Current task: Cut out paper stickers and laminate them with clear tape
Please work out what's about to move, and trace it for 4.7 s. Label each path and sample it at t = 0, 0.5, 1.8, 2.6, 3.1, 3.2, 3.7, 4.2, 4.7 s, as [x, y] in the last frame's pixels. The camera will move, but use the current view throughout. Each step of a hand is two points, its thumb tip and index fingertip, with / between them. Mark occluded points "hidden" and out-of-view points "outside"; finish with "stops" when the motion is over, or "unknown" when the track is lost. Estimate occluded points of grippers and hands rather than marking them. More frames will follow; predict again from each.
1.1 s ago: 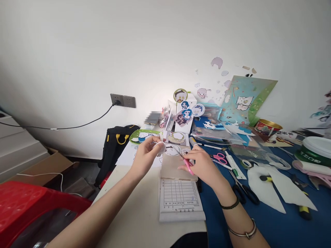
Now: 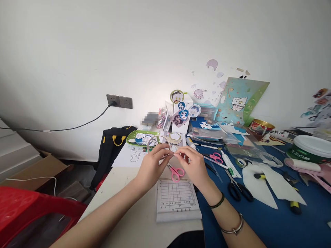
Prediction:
thin white tape roll: [158, 144] [148, 140] [172, 151] [200, 143] [199, 145] [198, 147] [190, 150] [187, 154] [191, 154]
paper cutout with dark print: [173, 149] [185, 153] hidden [183, 154] stops
left hand: [170, 156]/[173, 155] [163, 148]/[164, 144] [176, 159]/[167, 163] [170, 149]/[171, 153] [173, 146]/[174, 144] [175, 146]/[174, 143] [169, 146]/[168, 144] [172, 148]/[172, 145] [175, 149]/[174, 148]
right hand: [179, 152]/[177, 156] [188, 150]/[188, 151] [176, 151]/[175, 148] [206, 137]/[204, 135] [205, 137]/[201, 136] [203, 138]/[199, 137] [193, 142]/[192, 141] [181, 151]/[184, 146] [185, 149]/[188, 145]

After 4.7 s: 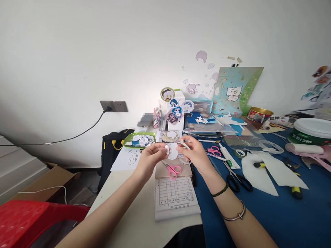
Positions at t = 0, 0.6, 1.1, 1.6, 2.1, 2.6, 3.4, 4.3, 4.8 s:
thin white tape roll: [184, 152] [183, 150] [209, 137] [211, 138] [201, 141] [200, 140] [195, 137] [194, 138] [193, 144]
white oval paper cutout: [172, 152] [157, 156] [161, 153] [165, 151] [168, 149] stops
left hand: [168, 149]/[167, 147] [169, 153]/[168, 153] [183, 150]/[184, 152] [180, 150]/[183, 153] [163, 147]/[165, 145] [166, 145]/[170, 142] [175, 140]/[178, 140] [163, 150]/[167, 150] [161, 143]/[166, 143]
right hand: [177, 147]/[181, 143] [182, 141]/[184, 140] [213, 124]/[211, 128] [212, 124]/[211, 128] [205, 127]/[203, 131] [202, 128]/[201, 132] [196, 131]/[195, 134] [194, 132]/[194, 134] [192, 133]/[193, 135]

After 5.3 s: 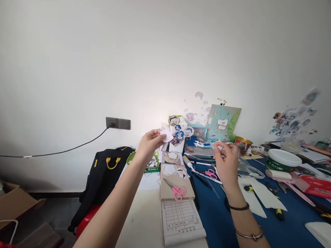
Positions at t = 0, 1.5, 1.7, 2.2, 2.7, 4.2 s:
thin white tape roll: [227, 147] [198, 152] [190, 149] [189, 153] [219, 169] [212, 167]
white rounded paper cutout: [167, 134] [189, 143] [178, 138] [180, 136] [184, 144] [188, 152]
left hand: [166, 135]/[164, 136] [188, 144]/[188, 152] [178, 138]/[178, 145] [181, 137]/[179, 144] [187, 145]/[186, 142] [188, 147]/[192, 146]
right hand: [215, 146]/[212, 146] [205, 133]/[198, 132] [198, 139]/[193, 143] [197, 158]/[197, 158] [198, 149]/[201, 156] [193, 145]/[196, 153]

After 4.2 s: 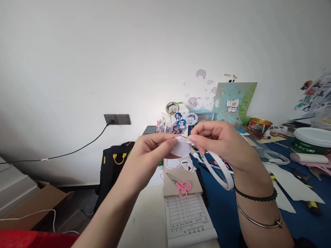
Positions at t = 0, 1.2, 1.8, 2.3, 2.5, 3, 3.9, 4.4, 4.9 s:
small pink-handled scissors: [180, 186] [180, 186] [180, 186] [180, 186] [180, 186] [180, 186] [179, 187] [173, 155] [183, 138]
thin white tape roll: [216, 167] [208, 164] [195, 145] [185, 135] [184, 133] [179, 135] [132, 134] [135, 132] [157, 139]
white rounded paper cutout: [182, 147] [176, 143] [173, 151] [173, 161] [173, 164] [172, 143] [127, 119] [133, 119] [157, 130]
left hand: [180, 140]/[187, 139] [185, 141]/[184, 143] [171, 134]/[180, 148] [175, 147]/[183, 158] [180, 158]/[181, 164] [175, 135]/[178, 141] [130, 112]/[134, 118] [135, 113]/[139, 119] [160, 123]/[165, 127]
right hand: [188, 137]/[193, 147] [186, 140]/[188, 145] [187, 144]/[179, 147] [189, 146]/[181, 152] [190, 147]/[182, 156] [185, 137]/[176, 108] [176, 183]/[174, 183] [168, 148]/[163, 146] [177, 144]/[171, 129]

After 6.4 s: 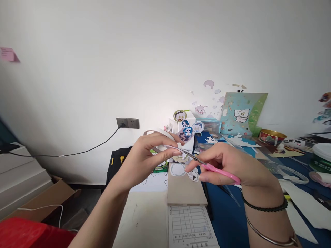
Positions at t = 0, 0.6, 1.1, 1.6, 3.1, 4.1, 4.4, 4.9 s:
small pink-handled scissors: [207, 166] [226, 152] [176, 180] [173, 193] stops
thin white tape roll: [158, 138] [150, 132] [146, 137] [153, 141] [190, 128] [202, 163] [190, 173] [193, 174]
white rounded paper cutout: [169, 149] [165, 137] [146, 127] [152, 134] [183, 136] [171, 141] [176, 141] [178, 144]
left hand: [179, 152]/[182, 153] [172, 140]/[173, 141] [151, 123]/[154, 129] [155, 125]/[159, 134] [179, 134]/[184, 142] [175, 143]/[167, 144] [178, 142]/[183, 140] [178, 143]/[184, 141]
right hand: [197, 179]/[186, 174] [208, 164]/[203, 154] [183, 193]/[186, 190] [178, 183]/[176, 182] [189, 131]/[185, 134] [198, 141]/[194, 141] [180, 147]/[176, 150] [181, 143]/[179, 149]

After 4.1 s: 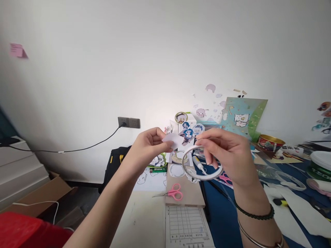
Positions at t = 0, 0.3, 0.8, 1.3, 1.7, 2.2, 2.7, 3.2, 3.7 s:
thin white tape roll: [203, 163] [190, 172] [193, 173] [193, 171] [193, 171] [194, 168] [197, 169] [196, 164] [192, 161]
white rounded paper cutout: [173, 141] [178, 141] [179, 144] [179, 145] [180, 145] stops
left hand: [177, 143]/[169, 144] [180, 142]/[185, 141] [180, 143]/[185, 142] [180, 143]/[185, 144] [181, 144]/[186, 146] [182, 145]/[184, 146] [179, 140]/[180, 148] [180, 141]/[181, 148] [182, 141]/[183, 147]
right hand: [199, 141]/[196, 142] [181, 147]/[177, 150] [183, 143]/[180, 149] [183, 142]/[181, 149] [183, 143]/[182, 149] [183, 145]/[181, 148] [186, 147]/[192, 139] [187, 145]/[194, 141] [190, 143]/[191, 139]

